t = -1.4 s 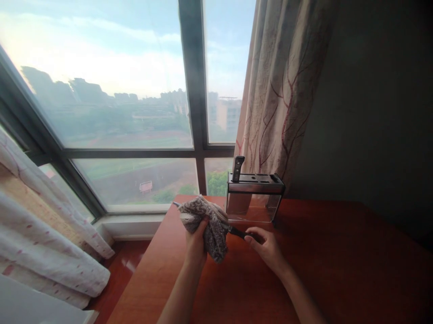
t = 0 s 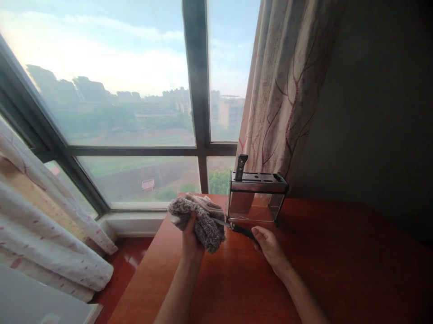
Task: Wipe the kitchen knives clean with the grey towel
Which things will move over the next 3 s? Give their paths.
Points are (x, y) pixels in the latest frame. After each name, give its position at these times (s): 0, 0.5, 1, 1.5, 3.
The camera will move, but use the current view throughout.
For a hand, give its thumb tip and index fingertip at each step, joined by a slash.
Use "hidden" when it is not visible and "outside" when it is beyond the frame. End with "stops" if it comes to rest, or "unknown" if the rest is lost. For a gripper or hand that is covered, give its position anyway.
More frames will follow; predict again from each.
grey knitted towel: (199, 220) (213, 225) (219, 227) (217, 228) (209, 222)
left hand: (196, 212)/(200, 206) (212, 216)/(213, 213) (221, 221)/(221, 216) (219, 222)/(223, 222) (207, 215)/(205, 211)
right hand: (253, 228)/(252, 241) (247, 238)/(246, 231) (245, 240)/(243, 232) (249, 230)/(246, 247) (251, 231)/(248, 238)

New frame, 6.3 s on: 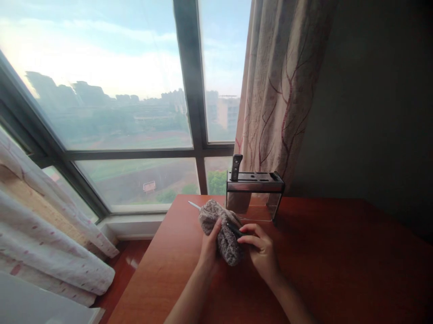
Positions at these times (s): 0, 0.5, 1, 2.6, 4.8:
grey knitted towel: hidden (214, 228) (220, 228) (234, 226) hidden
honing steel with black handle: (222, 222) (216, 223) (214, 224) (209, 223) (262, 226)
right hand: (244, 242)/(236, 244) (237, 244)/(234, 235) stops

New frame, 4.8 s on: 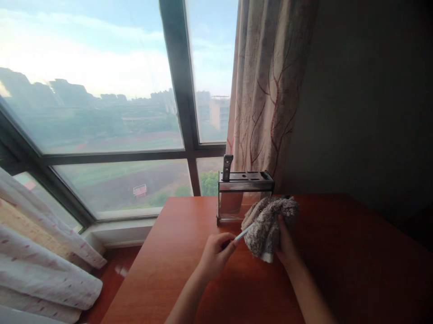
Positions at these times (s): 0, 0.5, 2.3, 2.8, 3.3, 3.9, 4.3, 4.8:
honing steel with black handle: (254, 225) (256, 218) (259, 219) (264, 222) (266, 220) (250, 218) (253, 222) (255, 219)
left hand: (238, 242)/(237, 252) (239, 243)/(241, 246) (236, 244)/(240, 242) (238, 245)/(242, 245) (239, 242)/(233, 259) (233, 236)/(232, 247) (237, 239)/(237, 250) (236, 238)/(235, 250)

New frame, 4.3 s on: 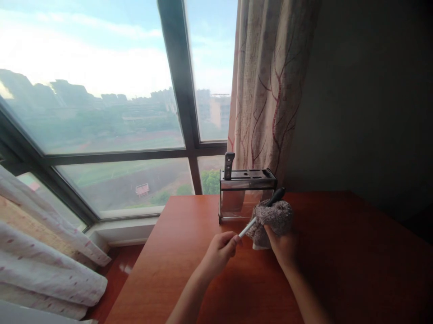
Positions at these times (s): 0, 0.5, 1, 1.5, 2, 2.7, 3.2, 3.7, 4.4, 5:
grey knitted towel: (272, 221) (260, 228) (266, 234) (270, 222) (282, 227) (278, 219) (284, 218) (282, 220) (284, 221) (277, 218)
honing steel with black handle: (256, 220) (257, 217) (263, 220) (263, 224) (275, 234) (263, 223) (270, 229) (269, 231) (269, 228) (262, 226)
left hand: (239, 237)/(240, 248) (239, 236)/(238, 248) (238, 236)/(239, 249) (241, 240)/(243, 244) (249, 247)/(251, 265) (235, 236)/(237, 234) (244, 243)/(245, 248) (246, 246)/(245, 255) (242, 240)/(241, 249) (237, 237)/(235, 243)
right hand: (262, 226)/(270, 224) (270, 219)/(264, 216) (277, 224)/(272, 221) (280, 218)/(274, 214) (292, 224)/(286, 214) (293, 213)/(285, 209) (292, 212)/(285, 206) (289, 214)/(279, 208) (287, 215)/(284, 207) (288, 211)/(283, 206)

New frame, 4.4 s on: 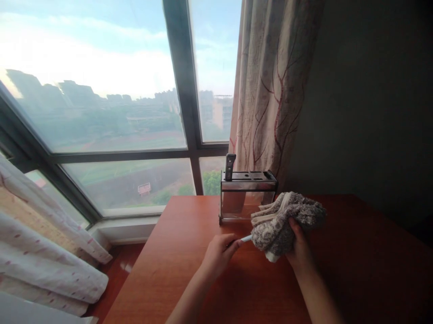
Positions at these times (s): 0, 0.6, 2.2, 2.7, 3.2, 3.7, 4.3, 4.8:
grey knitted towel: (284, 223) (277, 220) (286, 222) (284, 221) (287, 225) (273, 229) (272, 232) (269, 227)
left hand: (242, 242)/(240, 251) (237, 238)/(234, 245) (237, 242)/(233, 245) (234, 236)/(233, 240) (240, 240)/(240, 255) (242, 240)/(240, 254) (251, 247)/(244, 264) (246, 245)/(243, 259)
right hand: (288, 218)/(285, 210) (289, 213)/(284, 208) (299, 215)/(288, 208) (297, 214)/(289, 208) (309, 221)/(287, 211) (285, 224)/(274, 216) (280, 226)/(272, 218) (274, 219)/(271, 212)

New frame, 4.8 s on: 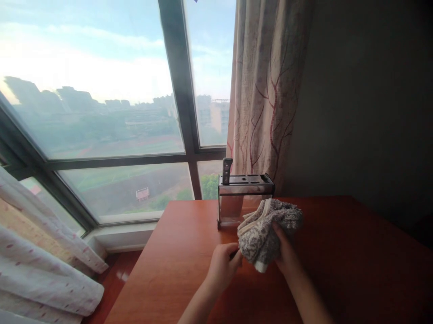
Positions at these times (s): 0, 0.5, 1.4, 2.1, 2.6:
grey knitted towel: (268, 231) (270, 232) (278, 225) (285, 232) (280, 229)
honing steel with black handle: (261, 237) (262, 235) (249, 233) (270, 242) (265, 241)
left hand: (244, 250)/(242, 264) (241, 245)/(240, 257) (235, 243)/(235, 242) (249, 250)/(244, 271) (246, 249)/(245, 272)
right hand: (272, 223)/(270, 216) (273, 223)/(276, 217) (283, 218)/(282, 213) (300, 220)/(281, 215) (291, 221)/(277, 217)

